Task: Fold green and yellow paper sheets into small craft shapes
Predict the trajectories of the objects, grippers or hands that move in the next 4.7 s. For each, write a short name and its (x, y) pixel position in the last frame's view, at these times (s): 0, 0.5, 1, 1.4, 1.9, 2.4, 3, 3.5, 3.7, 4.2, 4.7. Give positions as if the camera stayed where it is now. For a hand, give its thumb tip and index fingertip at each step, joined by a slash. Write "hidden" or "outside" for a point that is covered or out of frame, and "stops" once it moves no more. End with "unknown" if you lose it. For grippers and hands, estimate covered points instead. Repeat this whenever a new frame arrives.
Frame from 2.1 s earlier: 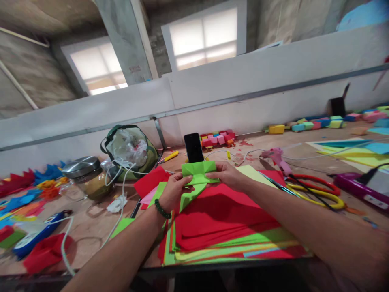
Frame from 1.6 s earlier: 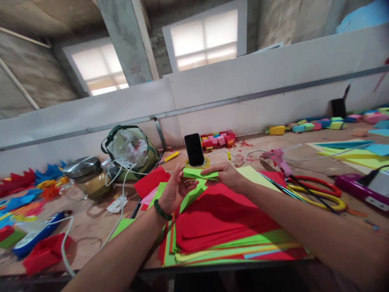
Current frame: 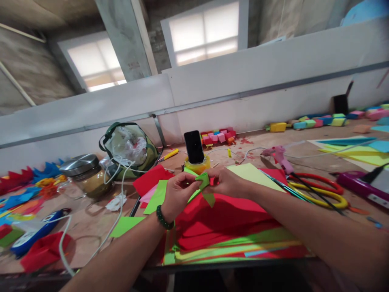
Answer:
folded green paper: (204, 185) (203, 183) (205, 186) (206, 185) (205, 188) (211, 195) (207, 197) (211, 183) (212, 180) (205, 182) (204, 170)
left hand: (203, 183)/(199, 183) (200, 185)/(203, 180) (204, 188)/(200, 187) (204, 189)/(202, 187) (202, 187)/(201, 188) (205, 185)/(206, 182) (221, 200)/(215, 201) (222, 204)/(218, 208) (220, 203)/(218, 195) (206, 185)/(204, 190) (200, 178)/(197, 173)
right hand: (205, 191)/(205, 189) (205, 184)/(199, 183) (204, 184)/(202, 184) (204, 183)/(202, 183) (204, 184)/(201, 186) (204, 174)/(205, 175) (200, 176)/(202, 178) (208, 161)/(211, 162) (210, 160)/(211, 160) (207, 167)/(208, 169) (216, 158)/(217, 161)

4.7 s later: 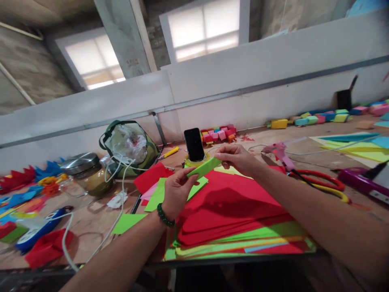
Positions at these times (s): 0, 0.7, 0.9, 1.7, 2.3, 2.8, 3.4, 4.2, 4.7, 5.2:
folded green paper: (204, 168) (201, 167) (201, 167) (203, 183) (207, 188) (210, 191) (217, 199) (220, 196) (219, 196) (218, 193)
left hand: (200, 176)/(197, 170) (196, 173)/(191, 164) (195, 172)/(190, 162) (206, 183)/(206, 184) (206, 187)/(203, 196) (209, 189)/(208, 199) (209, 200)/(214, 186) (205, 210)/(220, 213) (202, 215)/(223, 211) (206, 217)/(224, 210)
right hand: (216, 155)/(217, 158) (213, 157)/(215, 159) (212, 156)/(215, 159) (204, 175)/(207, 177) (208, 173)/(212, 175) (210, 175)/(216, 177) (217, 188)/(223, 186) (217, 189)/(222, 186) (216, 189)/(221, 186) (219, 198)/(216, 182)

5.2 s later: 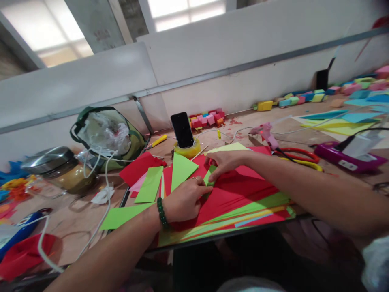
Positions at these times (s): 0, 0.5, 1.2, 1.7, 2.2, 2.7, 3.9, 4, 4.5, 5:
folded green paper: (209, 177) (210, 178) (210, 180) (209, 179) (209, 180) (201, 180) (211, 182) (210, 182) (201, 170) (196, 161)
left hand: (198, 200)/(215, 192) (200, 200)/(216, 192) (194, 214)/(212, 208) (195, 212)/(211, 209) (192, 217)/(214, 207) (203, 172)/(202, 164) (199, 180)/(199, 182) (197, 181)/(198, 184) (194, 173)/(192, 172) (193, 163)/(192, 163)
right hand: (210, 181)/(207, 166) (214, 184)/(207, 165) (218, 169)/(214, 162) (210, 186)/(210, 164) (222, 155)/(216, 153) (212, 169)/(207, 176) (223, 179)/(210, 176) (224, 176)/(212, 174) (215, 164)/(211, 156) (213, 155)/(203, 141)

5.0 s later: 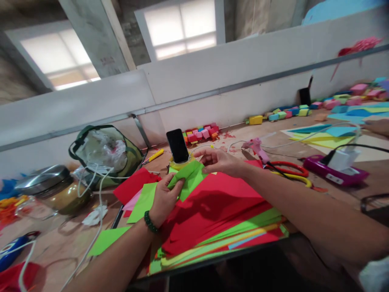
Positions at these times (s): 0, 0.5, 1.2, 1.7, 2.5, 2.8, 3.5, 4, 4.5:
folded green paper: (188, 178) (203, 191) (199, 187) (199, 190) (204, 189) (201, 190) (197, 182) (192, 189) (190, 192)
left hand: (185, 180)/(185, 180) (190, 197)/(202, 193) (197, 210)/(207, 206) (195, 217)/(209, 216) (194, 223)/(206, 212) (196, 221)/(208, 218) (186, 185)/(183, 174) (193, 191)/(190, 197) (191, 186)/(186, 195)
right hand: (204, 172)/(195, 158) (212, 184)/(203, 178) (208, 199)/(209, 196) (208, 203)/(213, 194) (216, 184)/(226, 181) (209, 199)/(218, 192) (209, 176)/(209, 174) (199, 171)/(194, 173) (192, 177)/(199, 181)

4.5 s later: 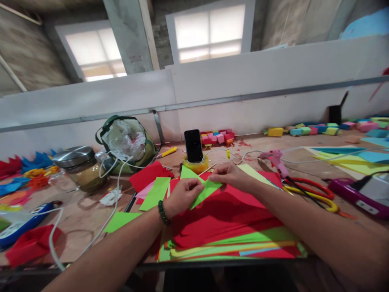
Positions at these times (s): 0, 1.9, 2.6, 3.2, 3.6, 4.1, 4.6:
folded green paper: (205, 192) (205, 182) (210, 187) (205, 196) (205, 196) (204, 195) (202, 178)
right hand: (209, 178)/(214, 183) (208, 177)/(208, 180) (214, 181)/(210, 176) (211, 187)/(205, 184) (207, 183)/(208, 185) (207, 180)/(212, 184) (217, 165)/(214, 162)

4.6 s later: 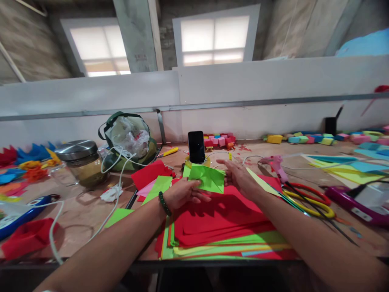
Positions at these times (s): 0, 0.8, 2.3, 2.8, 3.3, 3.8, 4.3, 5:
folded green paper: (207, 178) (210, 164) (207, 184) (210, 188) (208, 182) (210, 185) (209, 184) (200, 161)
left hand: (205, 182)/(204, 184) (205, 185)/(203, 160) (206, 179)/(208, 177) (209, 184)/(209, 190) (202, 175)/(202, 176) (202, 174)/(198, 176) (196, 179)/(196, 179) (187, 159)/(191, 160)
right hand: (222, 166)/(218, 163) (220, 173)/(219, 170) (220, 174)/(213, 178) (216, 183)/(217, 182) (234, 176)/(238, 179) (211, 180)/(196, 167) (208, 179)/(195, 169) (205, 163)/(203, 162)

